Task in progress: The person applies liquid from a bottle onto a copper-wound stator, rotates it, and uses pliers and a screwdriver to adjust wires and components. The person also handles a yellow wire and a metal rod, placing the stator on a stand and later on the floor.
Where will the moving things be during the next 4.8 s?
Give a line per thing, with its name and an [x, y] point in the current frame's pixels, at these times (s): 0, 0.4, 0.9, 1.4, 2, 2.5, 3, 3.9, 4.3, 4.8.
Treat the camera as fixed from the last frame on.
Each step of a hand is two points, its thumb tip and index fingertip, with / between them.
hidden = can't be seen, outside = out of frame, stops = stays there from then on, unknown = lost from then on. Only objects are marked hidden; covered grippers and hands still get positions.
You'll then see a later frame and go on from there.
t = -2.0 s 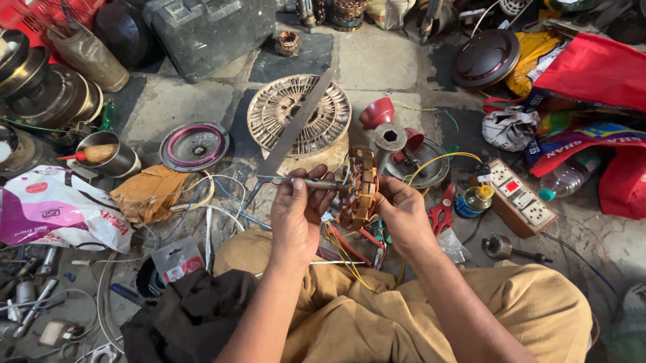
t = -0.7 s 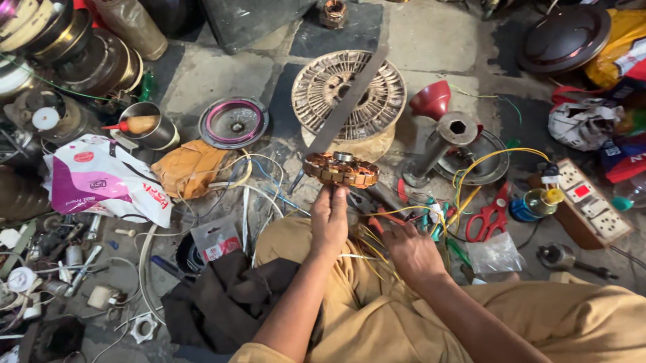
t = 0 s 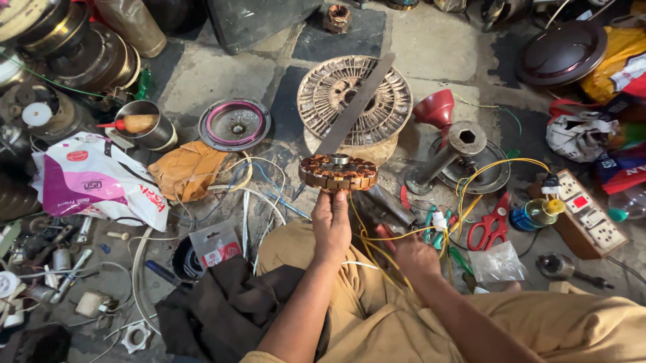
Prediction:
red-handled pliers: [388, 236] [431, 270] [623, 234] [470, 202] [407, 188] [406, 187] [405, 187] [405, 190] [416, 195] [403, 191]
right hand: [402, 244]/[383, 223] [452, 280]/[428, 264] [574, 282]/[596, 245] [488, 249]/[481, 202] [453, 217]/[424, 177] [448, 214]/[429, 181] [452, 209]/[434, 182] [445, 209]/[435, 184] [458, 218]/[442, 187] [444, 216]/[431, 180]

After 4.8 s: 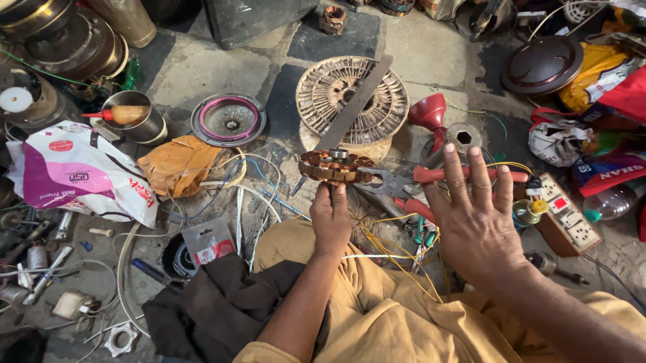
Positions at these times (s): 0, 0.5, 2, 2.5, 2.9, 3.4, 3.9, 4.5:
copper-wound stator with shaft: [337, 166] [337, 167] [340, 169] [345, 167] [366, 166] [414, 187] [434, 187] [442, 190]
red-handled pliers: [406, 188] [402, 188] [407, 189] [447, 238] [456, 272] stops
small bottle with blue label and yellow cap: [527, 213] [527, 213] [527, 213] [527, 213] [527, 213] [551, 217] [629, 168] [615, 172]
left hand: [340, 185]/[342, 183] [340, 186]/[342, 184] [341, 187]/[343, 182] [345, 185]/[347, 180] [364, 187]/[367, 177] [414, 211]/[415, 203] [433, 208]/[435, 200] [441, 211]/[444, 207]
right hand: [444, 213]/[431, 178] [438, 217]/[429, 182] [437, 212]/[428, 179] [474, 266]/[453, 238] [467, 245]/[474, 235] [511, 202]/[553, 194] [567, 163]/[620, 145] [593, 186]/[595, 127]

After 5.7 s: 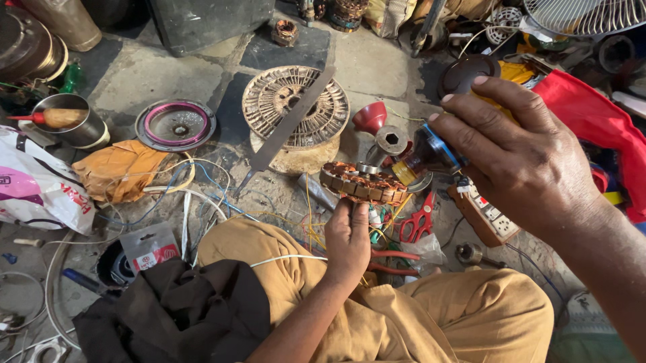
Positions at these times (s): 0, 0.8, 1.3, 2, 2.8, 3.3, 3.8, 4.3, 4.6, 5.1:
small bottle with blue label and yellow cap: [432, 151] [426, 157] [415, 156] stops
right hand: [463, 153]/[437, 118] [456, 153]/[431, 125] [451, 156]/[418, 124] [445, 152]/[420, 126] stops

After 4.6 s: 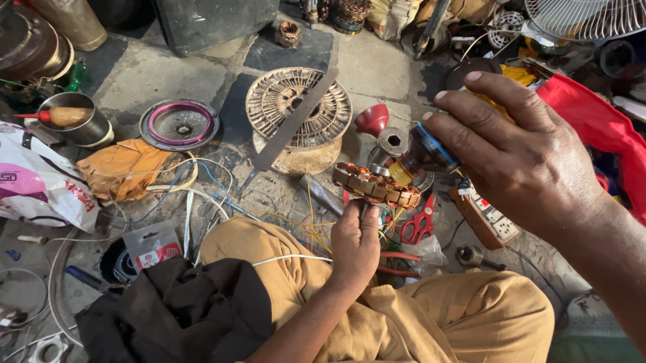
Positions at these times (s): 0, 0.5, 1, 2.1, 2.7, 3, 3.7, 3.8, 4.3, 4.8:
copper-wound stator with shaft: [376, 186] [377, 183] [381, 187] [390, 192] [390, 191] [393, 191] [394, 195] stops
right hand: [456, 146]/[433, 117] [459, 144]/[435, 113] [458, 146]/[431, 115] [462, 147]/[435, 119] [468, 151]/[438, 123] [465, 150]/[436, 121] [462, 151]/[434, 119] [463, 150]/[434, 119] [461, 149]/[430, 116] [459, 143]/[428, 110]

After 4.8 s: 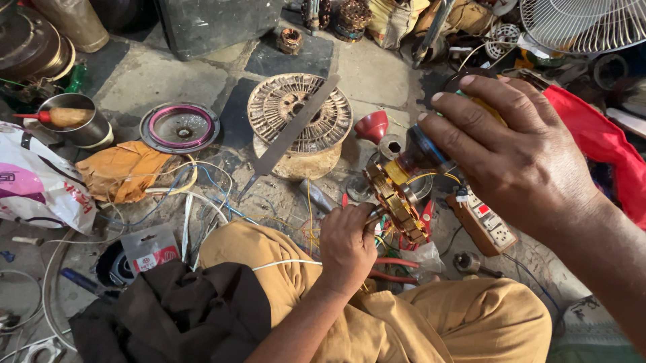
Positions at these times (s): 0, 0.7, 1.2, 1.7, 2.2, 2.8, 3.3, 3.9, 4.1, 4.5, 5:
small bottle with blue label and yellow cap: [424, 149] [429, 139] [427, 139] [443, 142] [446, 143] [441, 165] [442, 163] [442, 160] [440, 155] [438, 149] [438, 144]
right hand: [458, 151]/[428, 117] [461, 141]/[433, 108] [463, 138]/[431, 107] [462, 161]/[453, 100] [472, 164]/[459, 105] [483, 168]/[448, 129] [485, 160]/[450, 127] [480, 155]/[447, 124] [479, 152]/[446, 120] [478, 144]/[445, 115] [476, 136]/[447, 108]

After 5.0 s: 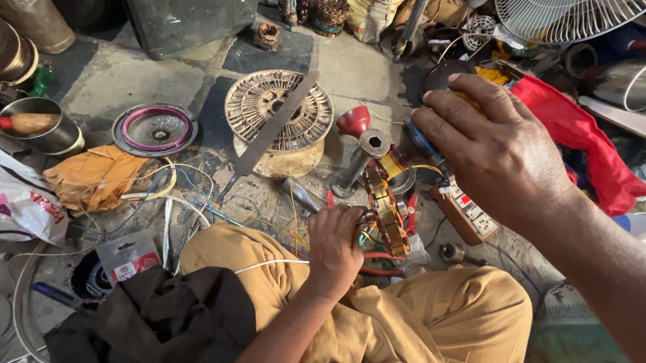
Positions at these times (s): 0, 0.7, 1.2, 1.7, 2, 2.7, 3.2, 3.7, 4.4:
copper-wound stator with shaft: [385, 210] [386, 210] [385, 210] [386, 212] [387, 213] [365, 208] [366, 207] [362, 207] [360, 210]
small bottle with blue label and yellow cap: [415, 146] [415, 141] [416, 139] [418, 138] [434, 145] [457, 163] [441, 178] [423, 161] [414, 152]
left hand: [357, 226]/[360, 208] [359, 224]/[361, 209] [358, 222]/[358, 209] [356, 225]/[358, 211] [356, 227]/[359, 212] [351, 225]/[356, 214] [352, 226]/[358, 219] [350, 229]/[356, 222] [353, 230]/[357, 225]
right hand: [451, 138]/[422, 110] [442, 134]/[420, 106] [444, 135]/[419, 104] [449, 134]/[423, 101] [446, 164]/[435, 106] [463, 190]/[464, 132] [456, 191]/[446, 143] [454, 179]/[427, 128] [444, 158]/[418, 117]

